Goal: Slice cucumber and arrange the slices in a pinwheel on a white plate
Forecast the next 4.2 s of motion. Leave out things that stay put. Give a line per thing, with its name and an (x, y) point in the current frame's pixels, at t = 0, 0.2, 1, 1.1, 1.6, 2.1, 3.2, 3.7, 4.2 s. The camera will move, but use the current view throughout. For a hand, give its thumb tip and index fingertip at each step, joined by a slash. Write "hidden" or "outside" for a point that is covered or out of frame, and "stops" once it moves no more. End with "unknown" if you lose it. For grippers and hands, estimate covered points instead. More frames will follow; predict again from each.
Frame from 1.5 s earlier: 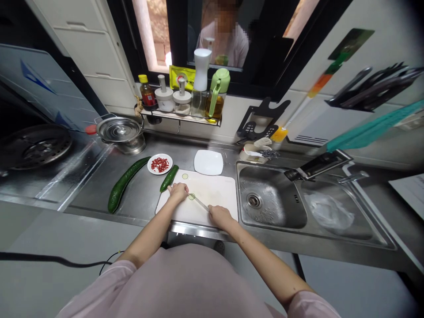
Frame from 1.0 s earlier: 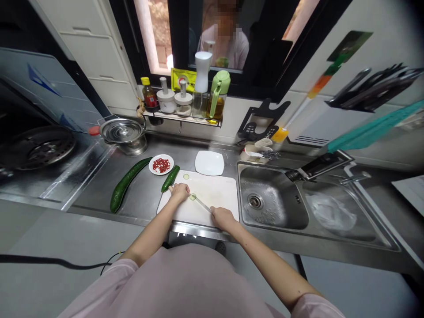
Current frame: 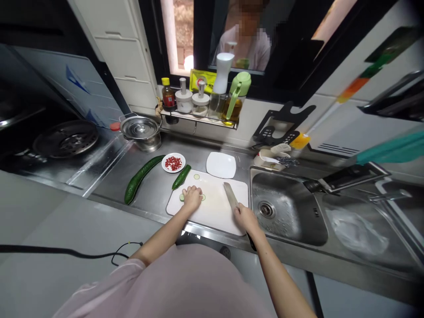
black-handled kitchen knife: (233, 200) (231, 200) (230, 199) (229, 199) (229, 198) (229, 198) (226, 202) (218, 210) (218, 209)
thin cucumber slice: (203, 197) (202, 197) (182, 196) stops
thin cucumber slice: (197, 176) (197, 176) (197, 176) (197, 176) (197, 176) (197, 176) (205, 196) stops
left hand: (201, 196)/(201, 195) (200, 194)/(202, 194) (179, 195)/(180, 194) (178, 196)/(180, 194) (194, 175)/(195, 171) (195, 175)/(197, 174) (201, 193)/(202, 191) stops
right hand: (236, 207)/(237, 208) (234, 207)/(236, 209) (233, 207)/(234, 207) (232, 207)/(234, 207) (232, 207)/(233, 207) (233, 208)/(234, 208) (231, 211)/(230, 211) (225, 218)/(224, 218) (225, 218)/(224, 218)

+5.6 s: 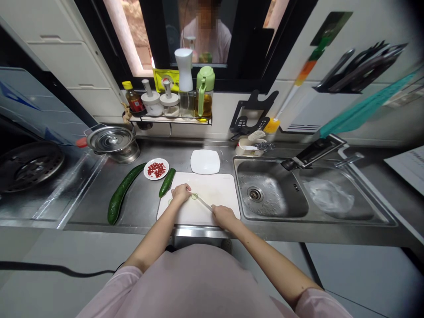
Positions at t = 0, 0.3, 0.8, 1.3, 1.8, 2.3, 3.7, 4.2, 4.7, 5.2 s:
black-handled kitchen knife: (207, 205) (206, 205) (206, 205) (209, 207) (211, 210) (216, 210) (231, 197) (234, 193) (232, 191) (234, 195)
thin cucumber slice: (195, 196) (194, 196) (194, 197) (194, 196) (195, 196) (195, 196) (172, 202) (172, 203) (172, 203) hidden
left hand: (191, 194)/(189, 191) (191, 193)/(190, 191) (190, 194)/(189, 191) (190, 194)/(189, 191) (190, 194)/(189, 191) (191, 193)/(191, 192) (167, 200)/(169, 199) (175, 196)/(175, 194) (187, 183)/(187, 180) (189, 169)/(189, 166)
right hand: (216, 212)/(214, 212) (216, 212)/(213, 211) (216, 212)/(213, 211) (218, 215)/(216, 214) (220, 218)/(219, 217) (222, 216)/(223, 217) (230, 195)/(231, 196) (234, 191)/(232, 192) (233, 193)/(238, 191) (233, 192)/(239, 193)

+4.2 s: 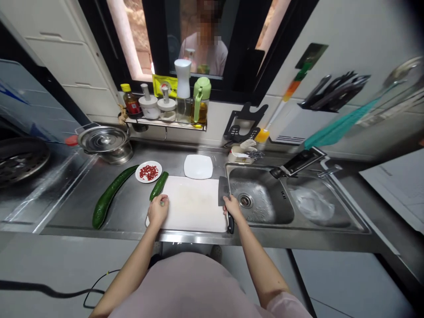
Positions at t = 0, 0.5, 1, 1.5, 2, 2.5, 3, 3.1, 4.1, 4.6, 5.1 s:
white square plate: (198, 167) (198, 167) (198, 167) (199, 166) (199, 166) (197, 174) (192, 194) (192, 196) (192, 200) stops
left hand: (166, 200)/(167, 197) (179, 187)/(180, 183) (182, 173)/(182, 169) (185, 167)/(184, 165) (185, 168)/(186, 168) (180, 176)/(180, 176) (174, 195)/(175, 195) (174, 199)/(175, 198) (173, 201)/(174, 199) (173, 201)/(174, 200) (157, 198)/(156, 194)
right hand: (225, 196)/(224, 197) (224, 198)/(229, 197) (224, 197)/(230, 198) (216, 166)/(218, 166) (212, 168)/(212, 170) (212, 176)/(212, 176) (210, 195)/(210, 195) (210, 198)/(210, 198) (209, 200)/(209, 201) (208, 200)/(209, 201) (210, 194)/(211, 193)

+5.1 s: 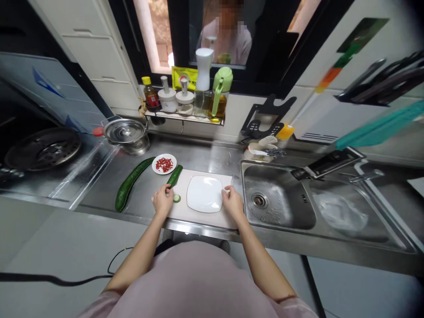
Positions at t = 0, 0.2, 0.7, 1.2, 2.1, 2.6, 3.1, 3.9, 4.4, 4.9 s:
thin cucumber slice: (176, 198) (176, 197) (175, 197) (177, 198) (206, 179) stops
left hand: (172, 190)/(171, 186) (172, 196)/(171, 194) (175, 197)/(173, 195) (177, 196)/(177, 195) (202, 177)/(200, 176) (206, 180)/(203, 173) (206, 181)/(202, 171) (207, 183)/(205, 175) (203, 181)/(205, 174) (203, 180)/(206, 175)
right hand: (223, 191)/(224, 190) (221, 196)/(221, 196) (218, 200)/(217, 200) (216, 199)/(214, 201) (211, 178)/(208, 180) (210, 183)/(207, 182) (209, 183)/(208, 186) (210, 186)/(208, 188) (209, 183)/(208, 185) (209, 182)/(209, 183)

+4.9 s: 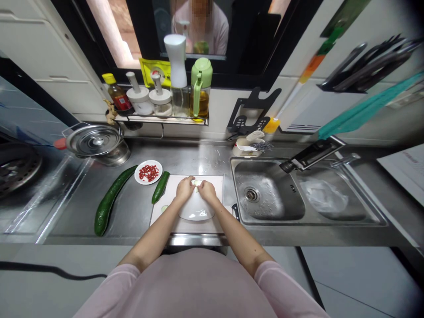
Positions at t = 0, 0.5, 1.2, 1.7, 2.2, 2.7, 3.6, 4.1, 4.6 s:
thin cucumber slice: hidden hidden hidden hidden hidden hidden hidden (166, 211) (184, 203)
left hand: (193, 185)/(195, 179) (195, 184)/(197, 179) (195, 184)/(196, 181) (195, 185)/(196, 181) (194, 184)/(195, 179) (166, 196)/(165, 193) (163, 210)/(160, 209) (167, 207)/(164, 208) (180, 202)/(180, 203)
right hand: (200, 186)/(200, 187) (200, 187)/(200, 187) (199, 186)/(199, 186) (199, 185)/(199, 185) (200, 183)/(200, 183) (228, 193)/(228, 194) (217, 206)/(218, 206) (211, 207)/(211, 207) (188, 204)/(187, 204)

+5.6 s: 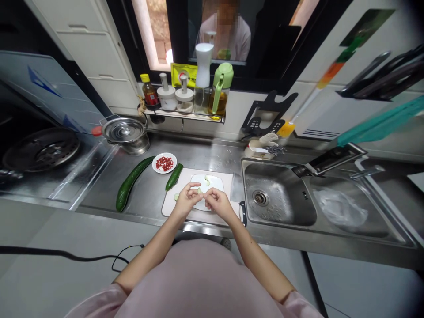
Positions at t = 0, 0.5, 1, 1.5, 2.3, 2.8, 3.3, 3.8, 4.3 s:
thin cucumber slice: (201, 193) (203, 192) (208, 179) stops
left hand: (205, 194)/(201, 185) (205, 194)/(202, 190) (205, 181)/(205, 180) (205, 179)/(205, 179) stops
right hand: (203, 195)/(206, 198) (206, 192)/(210, 195) (211, 179)/(211, 181) (210, 178)/(210, 179) (211, 177)/(211, 178) (211, 178)/(212, 177) (214, 178)/(216, 180) stops

